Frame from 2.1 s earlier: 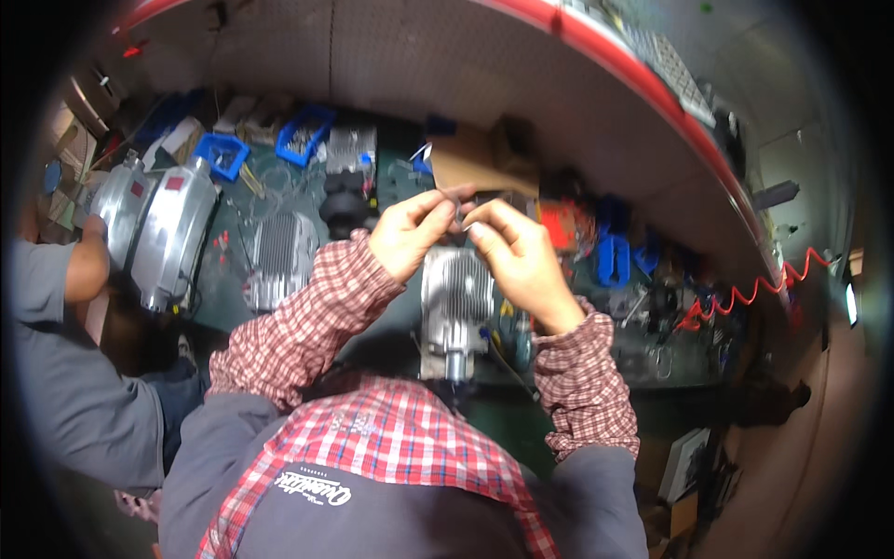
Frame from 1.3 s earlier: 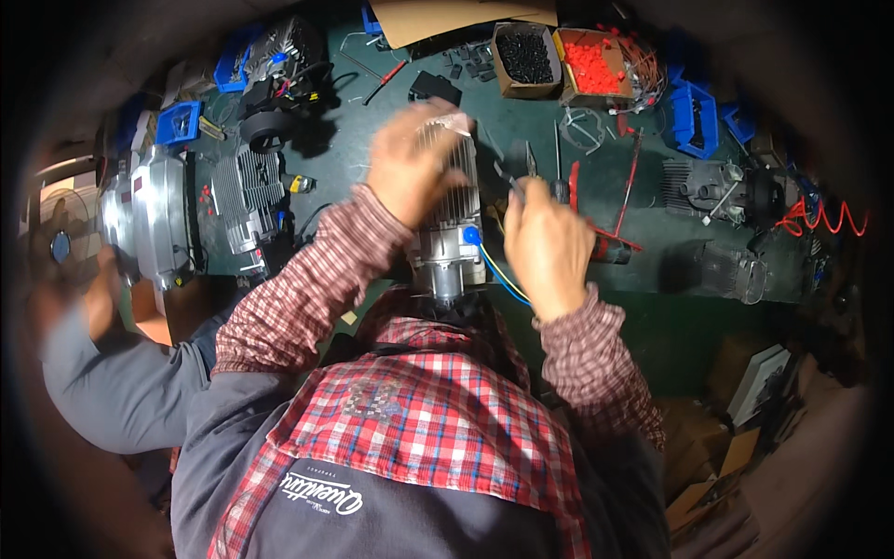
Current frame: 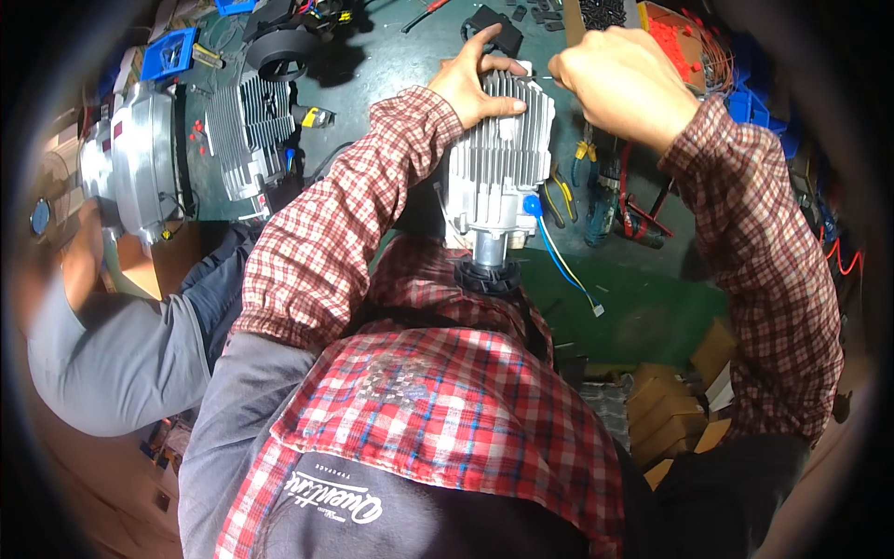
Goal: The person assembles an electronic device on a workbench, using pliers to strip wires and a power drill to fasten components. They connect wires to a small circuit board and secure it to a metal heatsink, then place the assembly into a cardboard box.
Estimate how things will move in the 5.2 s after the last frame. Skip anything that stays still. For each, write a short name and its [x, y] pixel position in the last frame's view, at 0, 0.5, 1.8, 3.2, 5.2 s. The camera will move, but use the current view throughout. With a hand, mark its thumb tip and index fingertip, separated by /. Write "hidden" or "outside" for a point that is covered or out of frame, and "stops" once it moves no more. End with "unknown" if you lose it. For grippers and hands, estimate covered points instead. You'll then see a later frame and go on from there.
finned aluminium heatsink housing with blue sensor: [500, 161] [497, 169] [489, 159] [482, 160] [493, 152]
small thin metal clip: [545, 77] [522, 107] hidden hidden hidden
left hand: [517, 110]/[494, 29] [505, 71]/[504, 29] [481, 84]/[480, 79] [483, 75]/[481, 71] [500, 107]/[510, 64]
right hand: [589, 81]/[581, 78] [532, 112]/[525, 103] [667, 160]/[665, 152] [686, 169]/[687, 173] [503, 161]/[509, 171]

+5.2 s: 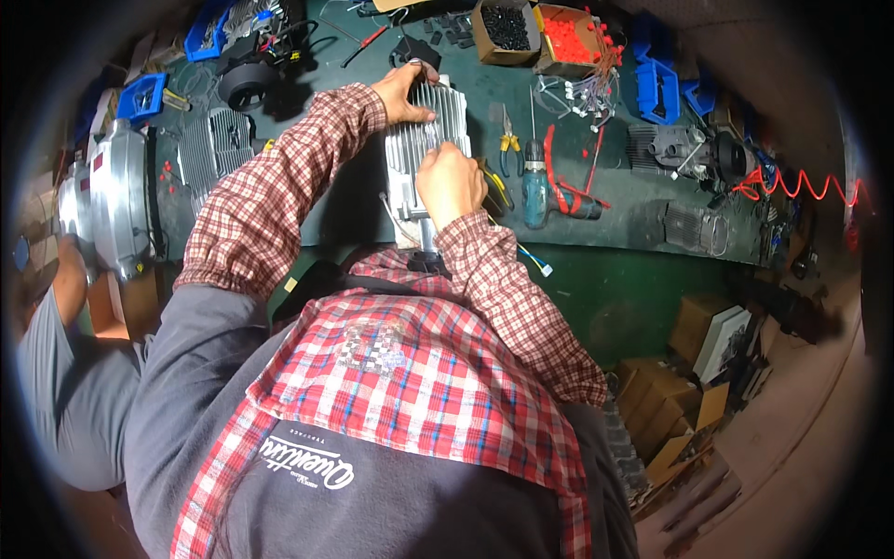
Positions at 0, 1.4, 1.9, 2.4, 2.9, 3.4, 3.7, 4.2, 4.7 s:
left hand: [427, 115]/[431, 79] [414, 109]/[436, 85] [430, 117]/[437, 86] [442, 156]/[437, 88] [445, 155]/[444, 92] unknown
right hand: [433, 152]/[440, 163] [438, 167]/[446, 176] [447, 192]/[444, 181] [492, 170]/[492, 158] [447, 171]/[478, 138] [442, 179]/[468, 147] [455, 180]/[478, 152] [482, 182]/[488, 174] [508, 142]/[515, 144]

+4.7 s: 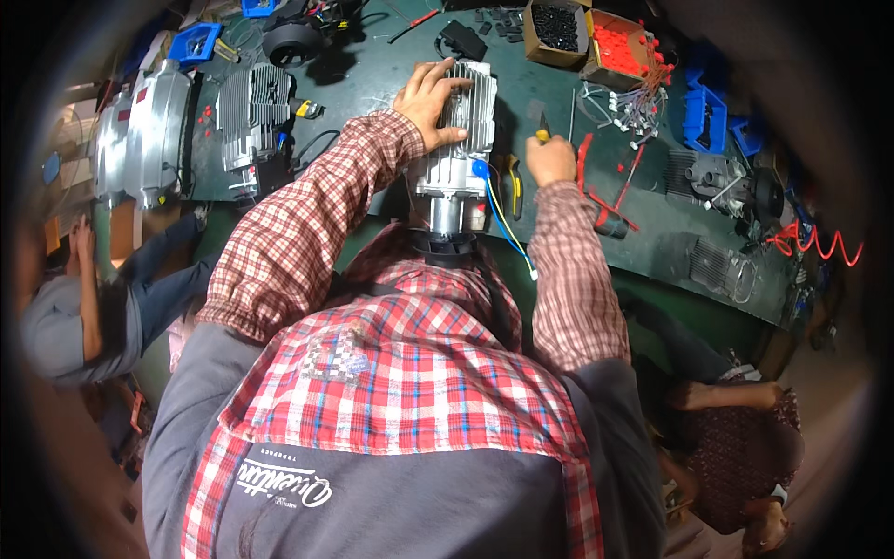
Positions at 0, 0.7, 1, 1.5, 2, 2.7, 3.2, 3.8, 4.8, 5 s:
finned aluminium heatsink housing with blue sensor: [455, 140] [474, 139] [469, 139] [465, 138] [474, 138] [465, 136] [463, 138] [458, 141] stops
needle-nose pliers with yellow and green handles: [542, 133] [492, 212] [486, 208] [476, 209] [488, 209] [506, 179] [500, 169] [500, 173] [483, 174] [482, 176]
left hand: [460, 133]/[468, 80] [487, 138]/[494, 86] [485, 138]/[491, 85] [483, 140]/[489, 87] [491, 135]/[497, 84] [477, 128]/[481, 79] [472, 128]/[476, 79] [469, 131]/[473, 80] stops
right hand: [542, 142]/[549, 146] [505, 215]/[487, 230] [490, 214]/[480, 229] [467, 229]/[486, 223] [479, 230]/[501, 225] [526, 198]/[532, 187] [527, 192]/[535, 174] [526, 192]/[535, 169] [512, 192]/[519, 175] [507, 193]/[517, 179]

